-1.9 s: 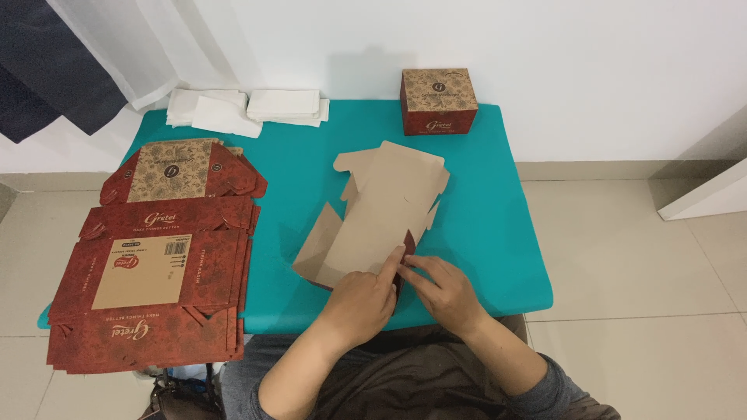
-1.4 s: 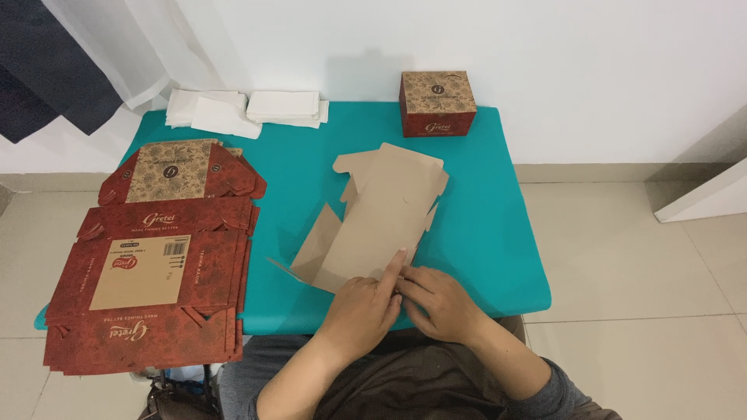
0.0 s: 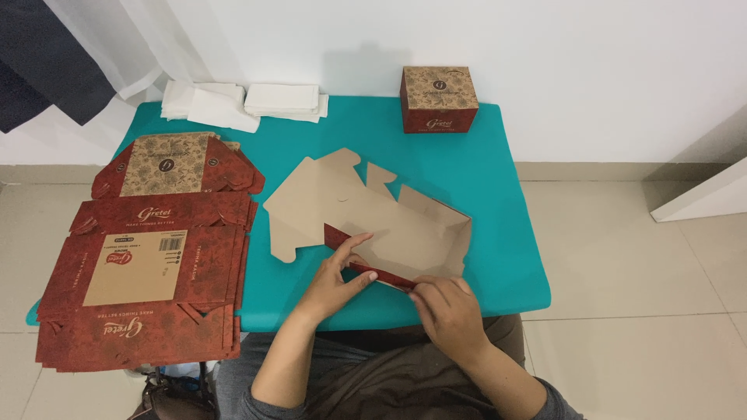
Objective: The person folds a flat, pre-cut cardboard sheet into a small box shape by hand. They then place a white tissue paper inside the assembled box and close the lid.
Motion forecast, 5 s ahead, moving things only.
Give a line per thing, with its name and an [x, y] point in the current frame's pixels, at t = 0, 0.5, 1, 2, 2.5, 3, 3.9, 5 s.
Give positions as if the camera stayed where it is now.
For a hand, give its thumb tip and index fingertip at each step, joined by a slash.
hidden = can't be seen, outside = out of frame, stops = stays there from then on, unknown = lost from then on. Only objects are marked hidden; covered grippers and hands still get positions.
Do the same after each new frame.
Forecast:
red and tan cardboard box: [371, 224] [367, 220] [367, 218] [398, 231] [402, 233] [397, 231] [396, 231] [376, 245]
left hand: [375, 272]/[373, 234] [378, 276]/[378, 242] [366, 264]/[357, 229] [307, 268]/[308, 243] [338, 282]/[346, 283] [339, 279]/[349, 281] [345, 272]/[347, 280] [296, 269]/[317, 254]
right hand: [412, 295]/[413, 289] [408, 284]/[396, 268] [407, 279]/[399, 263] [394, 313]/[378, 286] [422, 269]/[419, 266] [380, 277]/[373, 268] [389, 277]/[377, 278] [433, 245]/[423, 245]

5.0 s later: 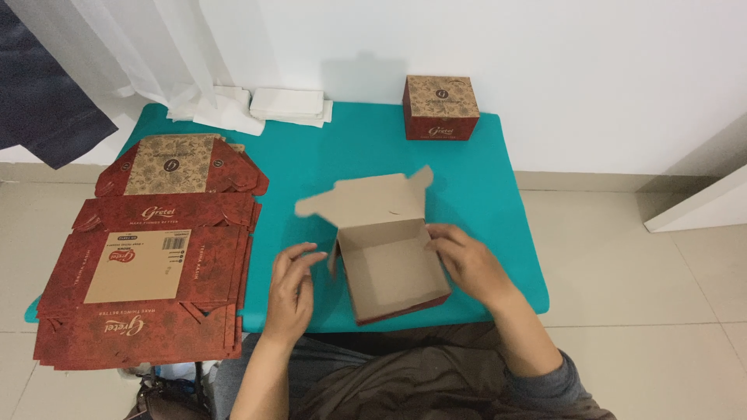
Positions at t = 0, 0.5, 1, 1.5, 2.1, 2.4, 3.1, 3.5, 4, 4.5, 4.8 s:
red and tan cardboard box: [383, 247] [388, 245] [384, 241] [384, 240] [384, 240] [385, 238] [383, 235] [382, 234] [382, 234] [378, 241] [370, 236]
left hand: [305, 269]/[325, 255] [352, 279]/[357, 265] [357, 277]/[361, 261] [349, 271]/[359, 268] [361, 279]/[376, 271] [368, 287]/[386, 274] [361, 282]/[361, 291] [368, 282]/[374, 293] [376, 294]/[376, 299] [341, 296]/[339, 259] [329, 288]/[329, 285]
right hand: [438, 249]/[429, 249] [391, 331]/[393, 320] [402, 320]/[405, 322] [398, 326]/[389, 318] [404, 317]/[396, 320] [405, 314]/[396, 310] [391, 305]/[401, 311] [391, 303]/[400, 310] [395, 307]/[406, 294] [423, 294]/[434, 289] [407, 309]/[403, 292]

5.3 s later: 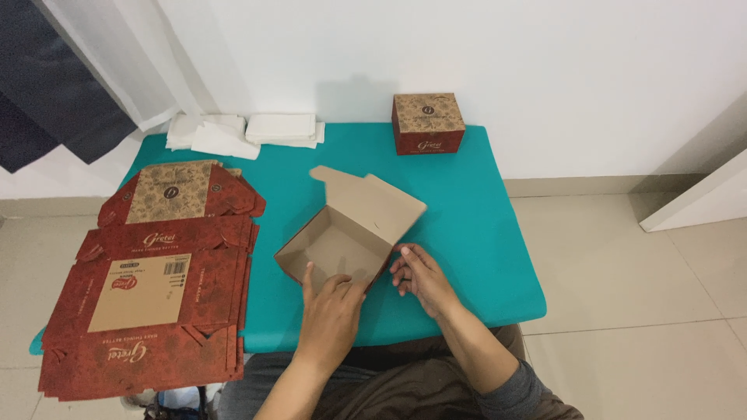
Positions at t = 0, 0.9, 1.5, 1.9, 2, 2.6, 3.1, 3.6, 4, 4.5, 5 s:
red and tan cardboard box: [353, 233] [379, 229] [383, 222] [359, 214] [358, 215] [346, 217] [386, 207] [376, 205] [387, 209] [394, 204] [392, 216]
left hand: [362, 297]/[368, 284] [386, 311]/[389, 287] [381, 250]/[392, 245] [360, 237]/[376, 243] [377, 244]/[384, 247] [365, 254]/[362, 262] [409, 273]/[403, 282] [373, 265]/[365, 270] [372, 265]/[357, 272] [379, 252]/[381, 264] [385, 258]/[381, 272]
right hand: [405, 249]/[394, 252] [396, 256]/[390, 271] [398, 256]/[391, 275] [405, 253]/[393, 268] [405, 254]/[391, 268] [396, 268]/[387, 272] [393, 254]/[398, 275] [428, 242]/[423, 259] [402, 255]/[398, 272] [411, 256]/[405, 266] [419, 262]/[402, 270]

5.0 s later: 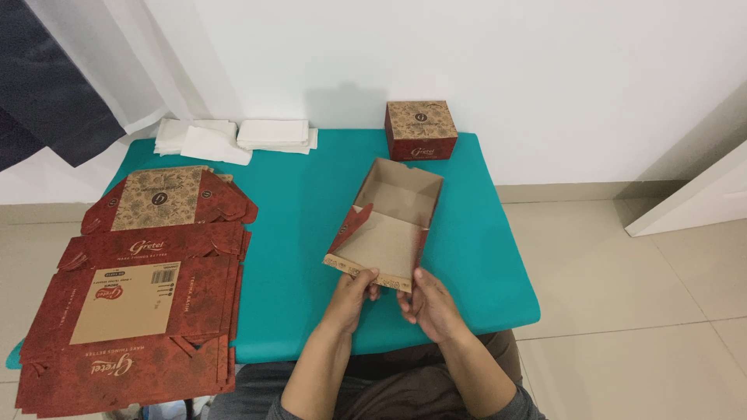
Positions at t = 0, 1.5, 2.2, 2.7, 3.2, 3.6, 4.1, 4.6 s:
red and tan cardboard box: [388, 224] [401, 219] [395, 267] stops
white tissue paper: [274, 132] [274, 132] [274, 132] [281, 135] [279, 110] [299, 119] [389, 224] [404, 306]
left hand: [381, 267]/[377, 282] [334, 259]/[341, 244] [257, 153]/[263, 150] [272, 146]/[271, 147] [260, 124]/[261, 128] [282, 122]/[281, 124] [352, 222]/[358, 224] [355, 265]/[372, 231]
right hand: [415, 270]/[398, 279] [470, 255]/[464, 242] [388, 324]/[387, 287] [436, 302]/[429, 297] [441, 315]/[437, 305] [444, 304]/[445, 280] [381, 245]/[387, 192] [421, 248]/[413, 249]

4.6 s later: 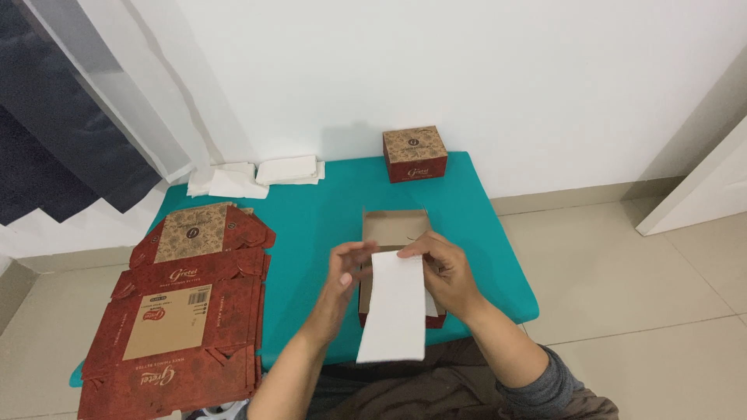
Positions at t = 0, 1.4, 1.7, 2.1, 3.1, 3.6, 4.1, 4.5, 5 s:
red and tan cardboard box: [399, 239] [399, 239] [399, 239] [399, 239] [398, 266] [396, 277] stops
white tissue paper: [394, 306] [404, 289] [405, 288] [405, 285] [392, 281] stops
left hand: [348, 271]/[366, 245] [374, 288]/[382, 286] [372, 290]/[379, 289] [375, 299]/[377, 303] [362, 270]/[345, 234] [348, 271]/[358, 249] [337, 248]/[348, 236] [344, 282]/[352, 260] [347, 290]/[353, 266]
right hand: [408, 255]/[401, 257] [402, 320]/[437, 311] [407, 333]/[435, 310] [409, 331]/[427, 302] [454, 263]/[456, 247] [452, 278]/[451, 261] [451, 263]/[449, 246] [450, 286]/[446, 259] [443, 291]/[439, 257]

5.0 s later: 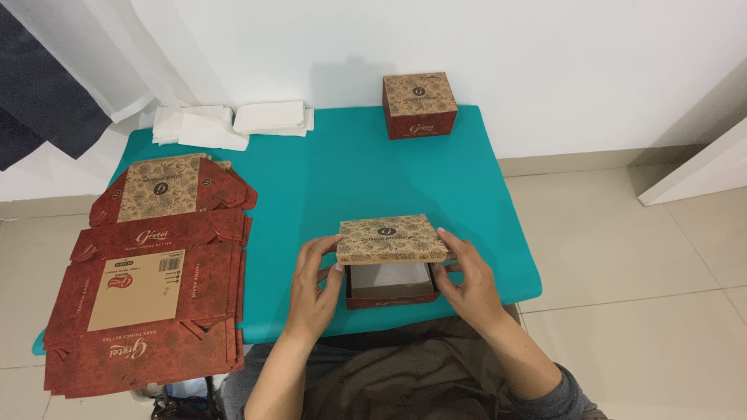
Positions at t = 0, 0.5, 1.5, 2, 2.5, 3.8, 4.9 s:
red and tan cardboard box: [391, 259] [390, 258] [389, 261] [388, 259] [387, 261] [435, 71] [427, 68]
left hand: [335, 265]/[342, 238] [338, 274]/[343, 245] [349, 299]/[361, 280] [356, 303]/[362, 282] [361, 304]/[327, 262] [404, 110]/[391, 85] [292, 250]/[290, 220]
right hand: [440, 267]/[439, 231] [446, 273]/[437, 236] [436, 294]/[431, 272] [435, 297]/[431, 276] [431, 300]/[445, 255] [456, 102]/[468, 75] [483, 241]/[471, 222]

